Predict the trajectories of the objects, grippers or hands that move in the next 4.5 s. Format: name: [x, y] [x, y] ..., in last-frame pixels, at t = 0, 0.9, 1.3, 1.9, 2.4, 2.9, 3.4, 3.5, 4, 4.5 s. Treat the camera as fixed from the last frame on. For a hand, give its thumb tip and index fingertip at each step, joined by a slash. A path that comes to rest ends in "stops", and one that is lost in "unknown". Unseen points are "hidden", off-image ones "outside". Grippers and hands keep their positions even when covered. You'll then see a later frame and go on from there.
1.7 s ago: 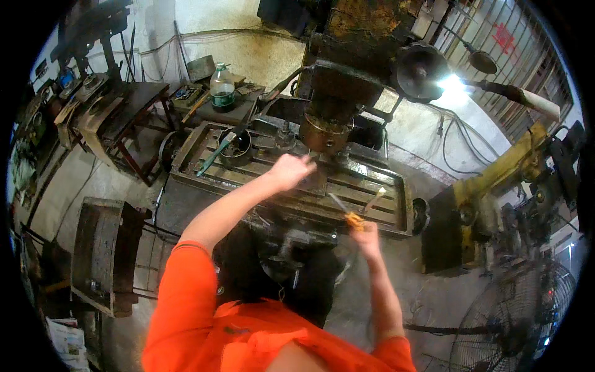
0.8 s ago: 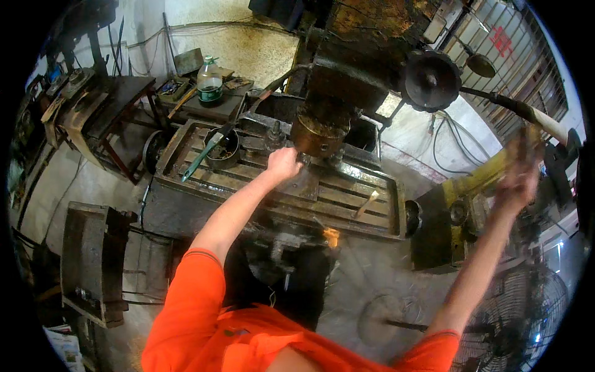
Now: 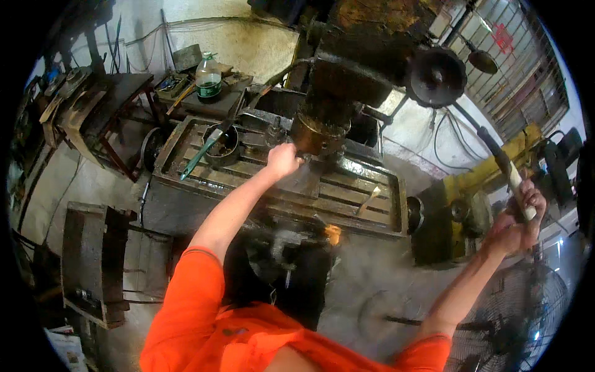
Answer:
black feed lever with white grip: [499, 156] [475, 165] [468, 168] [456, 169] [451, 163] [472, 158] [488, 154] [492, 158] [513, 134] [521, 113]
small metal workpiece: [303, 158] [204, 189] [127, 202] [125, 203] [109, 227] [86, 297] hidden hidden hidden hidden
small metal workpiece: hidden hidden hidden hidden hidden hidden hidden hidden [82, 236] [130, 209]
left hand: [302, 161]/[288, 158] [211, 195]/[211, 180] [131, 199]/[131, 191] [126, 196]/[127, 191] [101, 217]/[101, 213] [81, 290]/[75, 288] [89, 297]/[87, 292] [88, 298]/[85, 293] [80, 238]/[75, 233] [121, 203]/[126, 203]
right hand: [528, 217]/[523, 212] [496, 242]/[491, 226] [485, 244]/[479, 229] [467, 241]/[463, 236] [461, 231]/[459, 223] [497, 208]/[496, 201] [512, 198]/[514, 185] [513, 196]/[512, 183] [549, 158]/[551, 148] [385, 235]/[380, 228]

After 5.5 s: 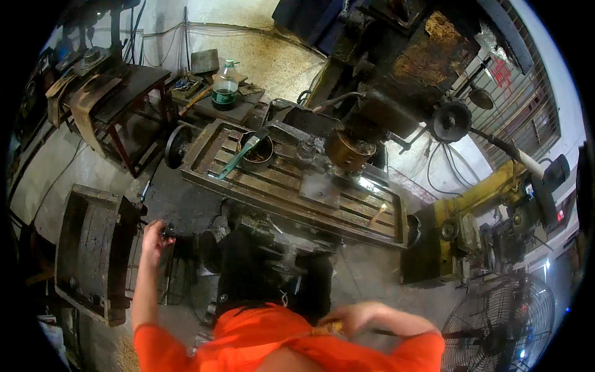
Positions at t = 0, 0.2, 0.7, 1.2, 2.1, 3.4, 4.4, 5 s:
orange air blow gun: [328, 328] [353, 240] [353, 203] [252, 255] [341, 231] [345, 240] stops
black feed lever with white grip: [509, 149] [509, 149] [509, 149] [509, 149] [509, 149] [509, 149] [483, 175] [478, 181]
small metal workpiece: [168, 232] [164, 235] [162, 230] [204, 227] [268, 197] [318, 172] [316, 171] [304, 165]
left hand: [161, 221]/[164, 222] [159, 224]/[162, 227] [156, 221]/[160, 221] [197, 218]/[202, 213] [272, 203]/[266, 182] [322, 177]/[312, 170] [321, 176]/[307, 172] [298, 170]/[304, 155]
right hand: [339, 329]/[318, 321] [359, 265]/[364, 258] [360, 215]/[364, 219] [271, 271]/[278, 267] [345, 250]/[349, 251] [502, 199]/[507, 175] [507, 225]/[504, 219] [493, 230]/[494, 225]

